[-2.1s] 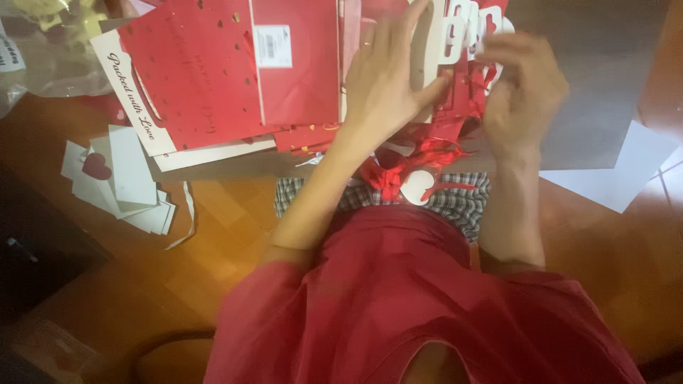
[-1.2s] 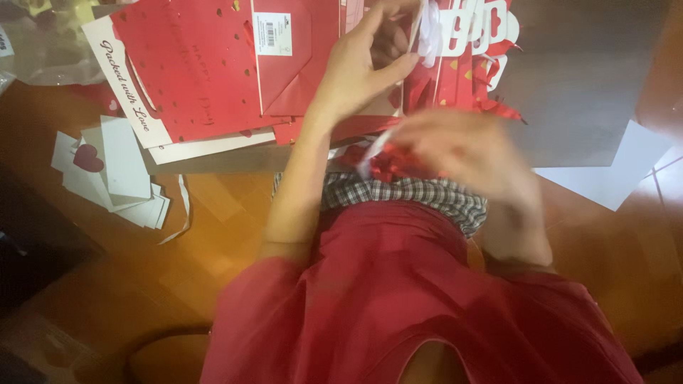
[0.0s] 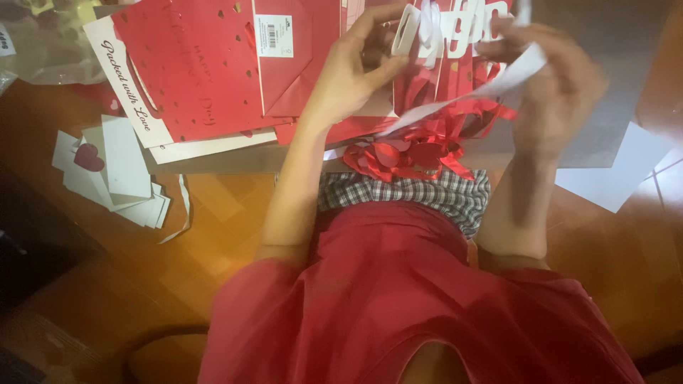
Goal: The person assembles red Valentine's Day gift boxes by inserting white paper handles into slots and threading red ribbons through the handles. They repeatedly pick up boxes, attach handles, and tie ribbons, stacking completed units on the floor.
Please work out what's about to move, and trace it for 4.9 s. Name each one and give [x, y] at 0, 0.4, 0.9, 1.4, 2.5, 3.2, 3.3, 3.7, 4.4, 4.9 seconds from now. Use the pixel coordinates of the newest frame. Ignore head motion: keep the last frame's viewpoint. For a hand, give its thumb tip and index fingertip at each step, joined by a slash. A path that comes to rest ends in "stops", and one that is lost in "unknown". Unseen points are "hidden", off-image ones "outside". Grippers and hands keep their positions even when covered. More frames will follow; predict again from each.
cream and red gift bag with truck picture: [329, 48] [327, 48] [327, 49] [329, 55] [363, 65] [380, 71] [382, 71] [375, 60] [369, 67] [368, 70]
white ribbon: [480, 90] [449, 110] [437, 128] [428, 136] [408, 26] [418, 28] [415, 26] [402, 38] [387, 53] [393, 80]
left hand: [401, 60]/[403, 13] [401, 66]/[401, 17] [400, 62]/[400, 24] [393, 85]/[403, 61] outside outside outside [439, 37]/[413, 31] outside [398, 3]/[393, 9]
right hand: [526, 53]/[508, 40] [453, 47]/[461, 25] [427, 70]/[424, 57] [421, 77]/[425, 66] [443, 64]/[461, 34] [435, 72]/[434, 37] [426, 75]/[434, 47] [432, 62]/[445, 53] [426, 73]/[428, 73] [441, 36]/[456, 7]

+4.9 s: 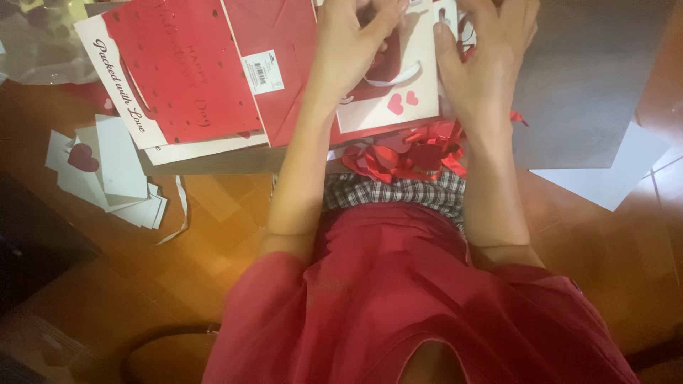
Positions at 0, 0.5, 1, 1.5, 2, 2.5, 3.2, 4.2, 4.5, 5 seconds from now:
cream and red gift bag with truck picture: [368, 69] [374, 69] [336, 63] [335, 61] [339, 64] [341, 63] [344, 55] [274, 38] [119, 68] [190, 132]
white ribbon: [393, 79] [395, 83] [390, 52] [392, 100] [403, 63] [426, 60] [422, 50] hidden hidden [196, 96]
red Valentine's gift bag with gold hearts: hidden hidden hidden hidden hidden hidden hidden [369, 102] [369, 102] [336, 56]
left hand: [398, 0]/[393, 7] [395, 2]/[385, 18] [412, 26]/[395, 6] [408, 28]/outside [394, 18]/[402, 3] [417, 68]/[413, 40] [410, 79]/[416, 23] [250, 102]/[228, 35] [293, 84]/[262, 28] [440, 67]/outside
right hand: [441, 34]/[457, 6] [448, 39]/[447, 21] [437, 34]/[441, 18] [421, 35]/[421, 22] outside outside [462, 67]/[450, 66] [436, 99]/[422, 65] [409, 67]/[403, 53] [479, 33]/[468, 16]

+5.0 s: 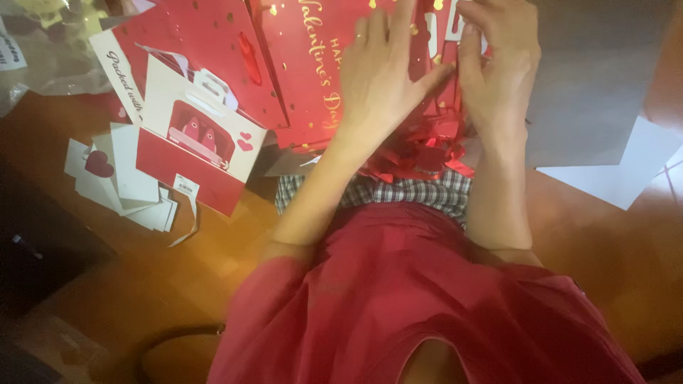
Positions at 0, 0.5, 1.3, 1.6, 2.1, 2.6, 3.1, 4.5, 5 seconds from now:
red Valentine's gift bag with gold hearts: [336, 59] [327, 50] [331, 48] [337, 49] [309, 60] stops
red ribbon with heart tag: hidden [466, 93] [457, 50] [470, 81] [484, 62] [420, 69] [402, 55] [404, 64] [386, 83]
left hand: [439, 66]/outside [403, 60]/[399, 1] [414, 43]/[419, 8] [423, 50]/[423, 14] [452, 96]/[459, 84] [407, 42]/[406, 36] [384, 21]/[385, 16] [371, 2]/[376, 1] outside/[373, 2]
right hand: [475, 31]/[463, 15] [454, 98]/[472, 83] [448, 35]/[447, 21] [472, 31]/[470, 25] outside/[530, 5] [465, 25]/[454, 6] [419, 81]/[423, 82] [416, 91]/[418, 95] [415, 106]/[413, 96]

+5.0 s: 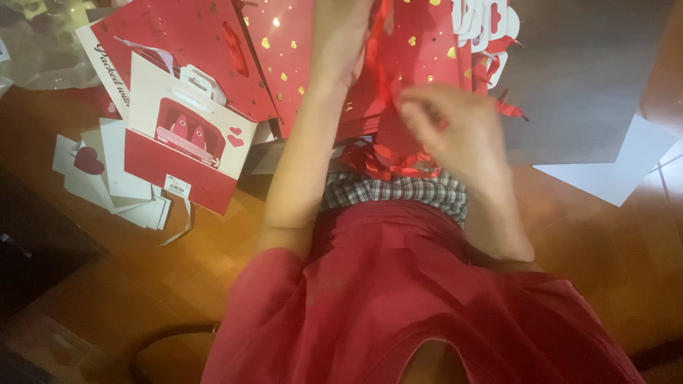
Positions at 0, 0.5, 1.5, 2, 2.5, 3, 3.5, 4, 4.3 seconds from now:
red Valentine's gift bag with gold hearts: [305, 53] [328, 51] [339, 73] [342, 67] [324, 47] [318, 51] stops
red ribbon with heart tag: [384, 80] [374, 122] [375, 122] [377, 111] [433, 57] [433, 48] [414, 44] [412, 41] [432, 69]
left hand: outside outside/[413, 27] outside/[393, 16] outside/[391, 25] [417, 17]/[405, 33] [413, 29]/[403, 6] [395, 25]/outside [372, 25]/outside [427, 51]/[449, 24]
right hand: [415, 104]/[413, 94] [460, 22]/[456, 5] outside/[448, 22] outside/[445, 9] unknown

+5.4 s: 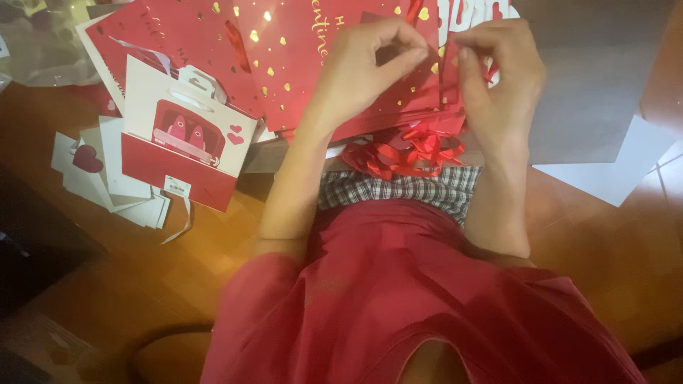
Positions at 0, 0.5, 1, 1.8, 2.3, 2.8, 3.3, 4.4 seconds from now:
red Valentine's gift bag with gold hearts: [326, 45] [326, 46] [319, 45] [313, 50] [307, 48] [309, 49] [311, 49] [316, 49]
red ribbon with heart tag: [409, 19] [392, 29] [394, 23] [400, 29] [418, 67] [367, 19] [377, 14] [361, 22]
left hand: [421, 55]/[420, 51] [389, 93]/[403, 82] [373, 53]/[378, 22] [409, 84]/[435, 54] [400, 65]/[403, 47] [392, 76]/[392, 66] [379, 51]/[378, 52] [396, 60]/[395, 49]
right hand: [469, 54]/[463, 43] [467, 54]/[457, 46] [420, 66]/[417, 53] [428, 83]/[434, 73] [458, 79]/[460, 73] [440, 67]/[436, 54] [430, 62]/[425, 38] [437, 34]/[441, 30]

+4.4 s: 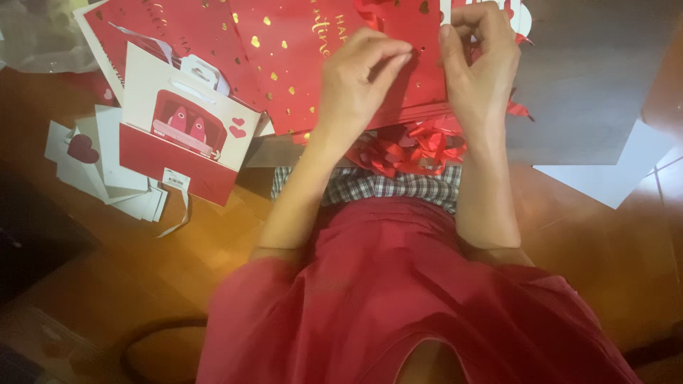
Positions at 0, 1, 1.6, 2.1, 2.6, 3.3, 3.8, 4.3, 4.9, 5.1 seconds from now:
red Valentine's gift bag with gold hearts: [326, 43] [327, 41] [326, 38] [332, 36] [334, 38] [362, 25] [363, 15] hidden hidden hidden
red ribbon with heart tag: [370, 15] [398, 18] [473, 40] [459, 26] [403, 39] [440, 21] hidden hidden hidden hidden
second red gift bag with gold hearts: hidden hidden hidden hidden hidden hidden [315, 118] [327, 49] [325, 43] [326, 40]
second red ribbon with heart tag: hidden hidden hidden hidden hidden hidden [435, 148] [435, 148] [443, 131] [454, 68]
left hand: [405, 57]/[404, 45] [438, 63]/[407, 44] [399, 52]/[398, 34] [430, 71]/[403, 36] [415, 89]/[400, 86] [407, 103]/[394, 94] [426, 92]/[432, 87] [414, 45]/[407, 1] [410, 40]/[401, 13] [414, 41]/[403, 17]
right hand: [447, 31]/[452, 26] [446, 68]/[434, 48] [572, 17]/[581, 10] outside [433, 26]/[433, 32] [437, 113]/[449, 113] outside [474, 71]/[460, 57] [450, 101]/[451, 93] [487, 43]/[492, 30]

